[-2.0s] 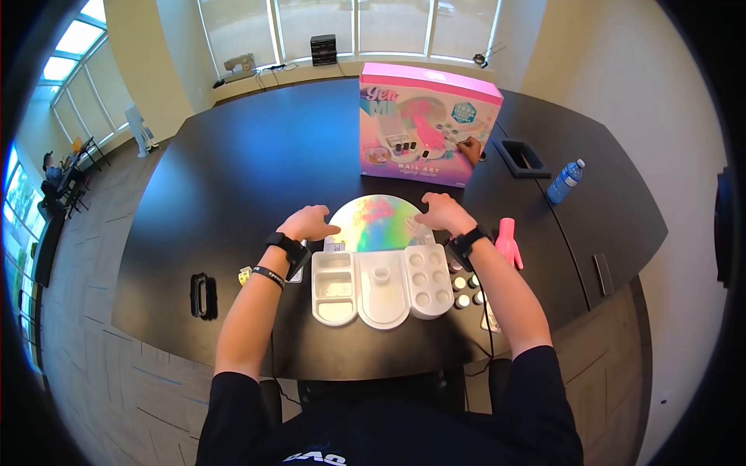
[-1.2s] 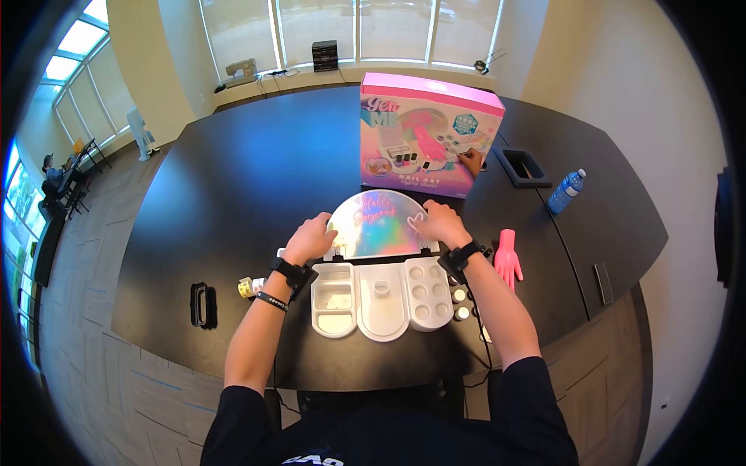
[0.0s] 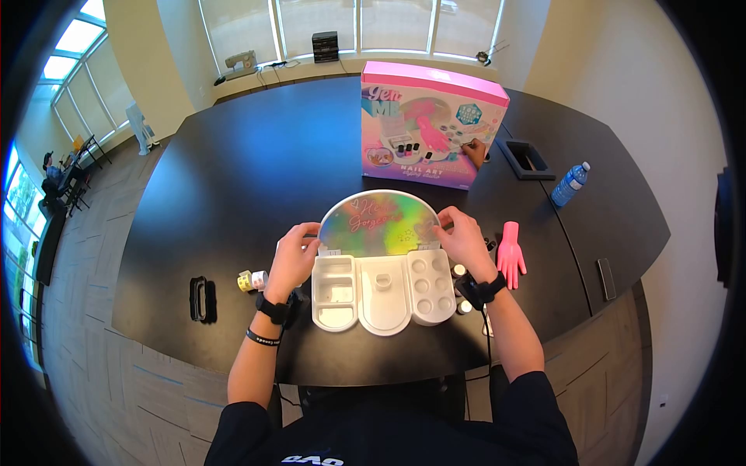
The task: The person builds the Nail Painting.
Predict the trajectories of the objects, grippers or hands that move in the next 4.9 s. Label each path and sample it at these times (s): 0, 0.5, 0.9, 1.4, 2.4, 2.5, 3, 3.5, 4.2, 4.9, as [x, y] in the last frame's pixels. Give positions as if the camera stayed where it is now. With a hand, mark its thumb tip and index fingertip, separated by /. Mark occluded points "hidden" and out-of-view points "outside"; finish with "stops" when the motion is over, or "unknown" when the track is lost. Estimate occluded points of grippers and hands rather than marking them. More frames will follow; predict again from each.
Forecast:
left hand: [316, 238]/[319, 225] [317, 245]/[318, 231] [316, 247]/[318, 235] [317, 250]/[318, 239] [320, 262]/[318, 231] [320, 261]/[318, 230] [321, 260]/[318, 231] [321, 262]/[318, 229] stops
right hand: [432, 225]/[439, 217] [434, 231]/[441, 227] [435, 236]/[444, 232] [436, 243]/[442, 237] [436, 241]/[440, 234] [437, 240]/[441, 233] [437, 240]/[442, 234] [437, 243]/[443, 237] stops

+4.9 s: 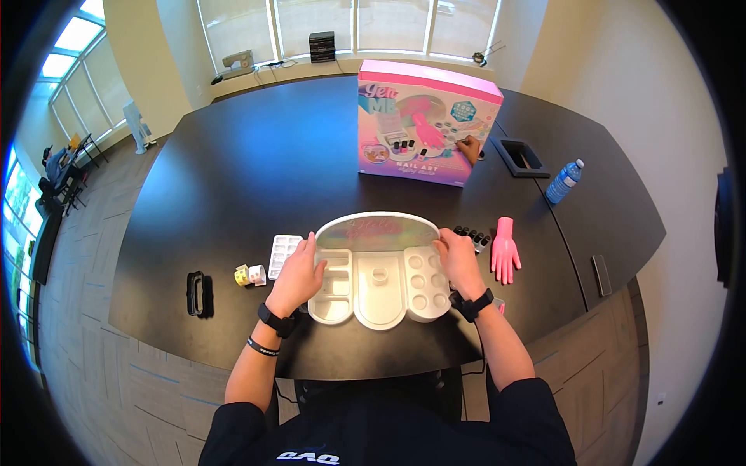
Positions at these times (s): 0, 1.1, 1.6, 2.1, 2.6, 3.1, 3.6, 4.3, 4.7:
left hand: [321, 260]/[313, 230] [314, 246]/[312, 244] [313, 245]/[313, 243] [315, 246]/[312, 242] [315, 247]/[312, 242] [313, 250]/[313, 235] [317, 286]/[314, 265] [327, 310]/[325, 295] [325, 312]/[323, 298]
right hand: [435, 239]/[436, 234] [435, 239]/[438, 239] [435, 241]/[437, 241] [435, 241]/[436, 238] [435, 241]/[437, 236] [441, 240]/[446, 221] [501, 244]/[514, 230] [497, 257]/[505, 228] [499, 257]/[515, 221]

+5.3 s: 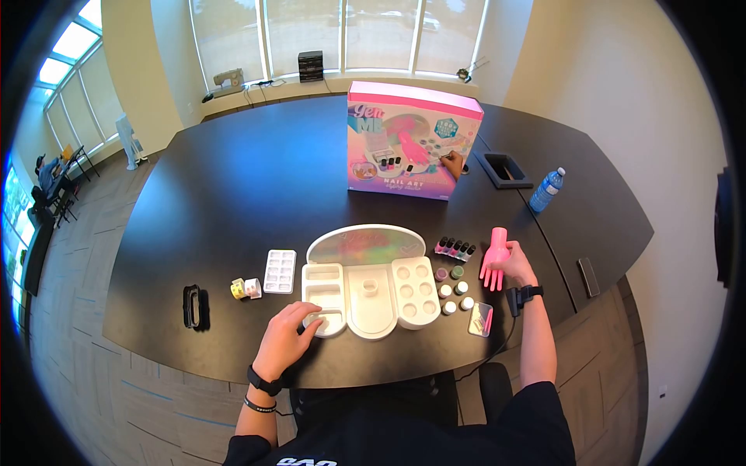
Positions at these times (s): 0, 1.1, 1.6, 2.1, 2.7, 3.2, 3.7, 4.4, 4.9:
pink practice hand: [495, 256] [403, 286] [376, 289] stops
left hand: [320, 319]/[318, 308] [359, 325]/[355, 288] [370, 334]/[362, 278] [360, 324]/[358, 278] [358, 323]/[356, 279] [359, 325]/[355, 283] [358, 325]/[356, 282] [303, 282]/[299, 257] [275, 289]/[280, 243]
right hand: [488, 263]/[503, 240] [395, 298]/[409, 259] [373, 295]/[383, 264] [378, 290]/[380, 265] [377, 290]/[379, 271] [376, 293]/[379, 274] [376, 293]/[379, 276] [399, 285]/[400, 267] [413, 291]/[414, 276]

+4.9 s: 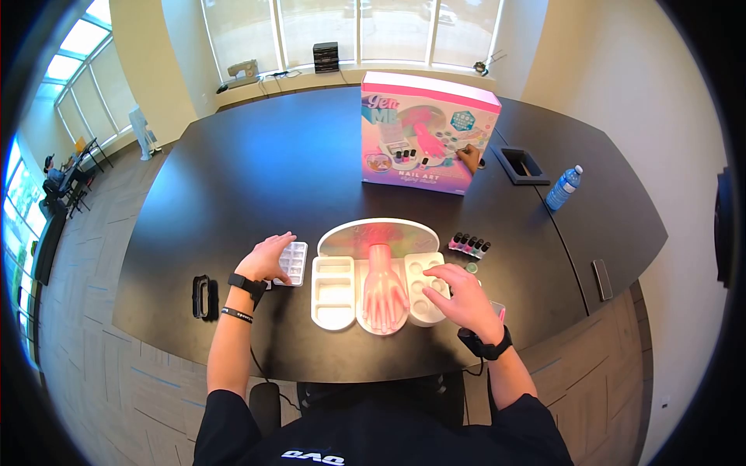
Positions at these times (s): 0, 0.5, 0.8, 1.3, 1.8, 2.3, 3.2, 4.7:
white compartment case of fake nails: [293, 263] [291, 263] [289, 265] [293, 251] [330, 255] stops
left hand: [285, 281]/[292, 234] [287, 275]/[294, 235] [282, 254]/[289, 237] [279, 235]/[288, 225] [317, 241]/[325, 230] [323, 244]/[326, 240] [311, 251]/[315, 239] [244, 281]/[243, 263]
right hand: [424, 287]/[426, 272] [421, 289]/[423, 274] [423, 289]/[424, 276] [421, 292]/[421, 279] [420, 296]/[420, 284] [417, 299]/[418, 285] [416, 299]/[416, 287] [423, 303]/[423, 286]

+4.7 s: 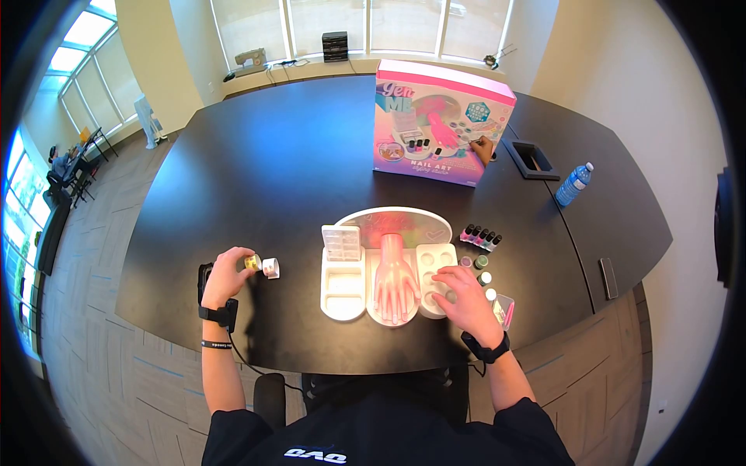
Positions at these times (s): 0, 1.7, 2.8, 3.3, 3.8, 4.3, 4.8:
yellow sticker roll: [252, 263] [336, 281] stops
white and pink sticker roll: [270, 268] [270, 268] [270, 268] [272, 265] [332, 264] [351, 277] [351, 278]
left hand: [252, 269]/[250, 252] [330, 283]/[335, 271] [270, 274]/[270, 251] [271, 266]/[269, 251] [329, 269]/[327, 252] [348, 280]/[350, 263] [350, 284]/[351, 269]

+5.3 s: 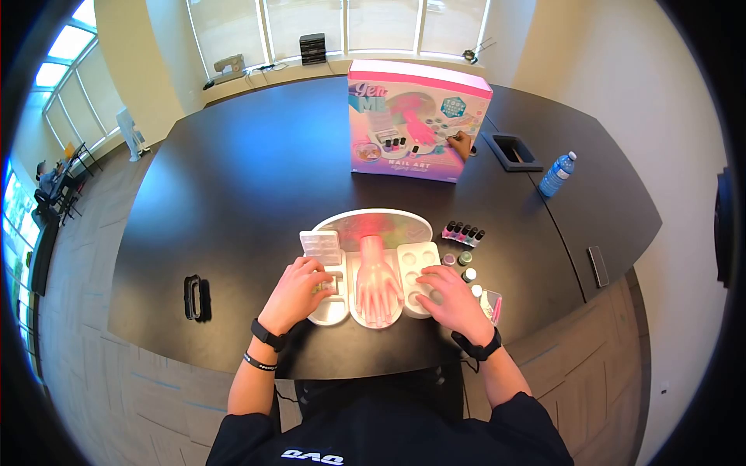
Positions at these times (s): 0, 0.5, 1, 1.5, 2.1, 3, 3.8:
pale nail polish bottle with black cap: [477, 239] [477, 239] [478, 238] [478, 242] [437, 259] [359, 301] [308, 302]
left hand: [331, 291]/[331, 278] [334, 290]/[335, 276] [356, 309]/[357, 292] [357, 310]/[358, 295] [364, 301]/[365, 284] [359, 311]/[359, 289] [316, 306]/[310, 294]
right hand: [418, 295]/[419, 279] [471, 247]/[473, 234] [480, 237]/[482, 227] [486, 236]/[488, 230] [444, 261]/[447, 250] [368, 303]/[364, 291] [401, 282]/[394, 264]

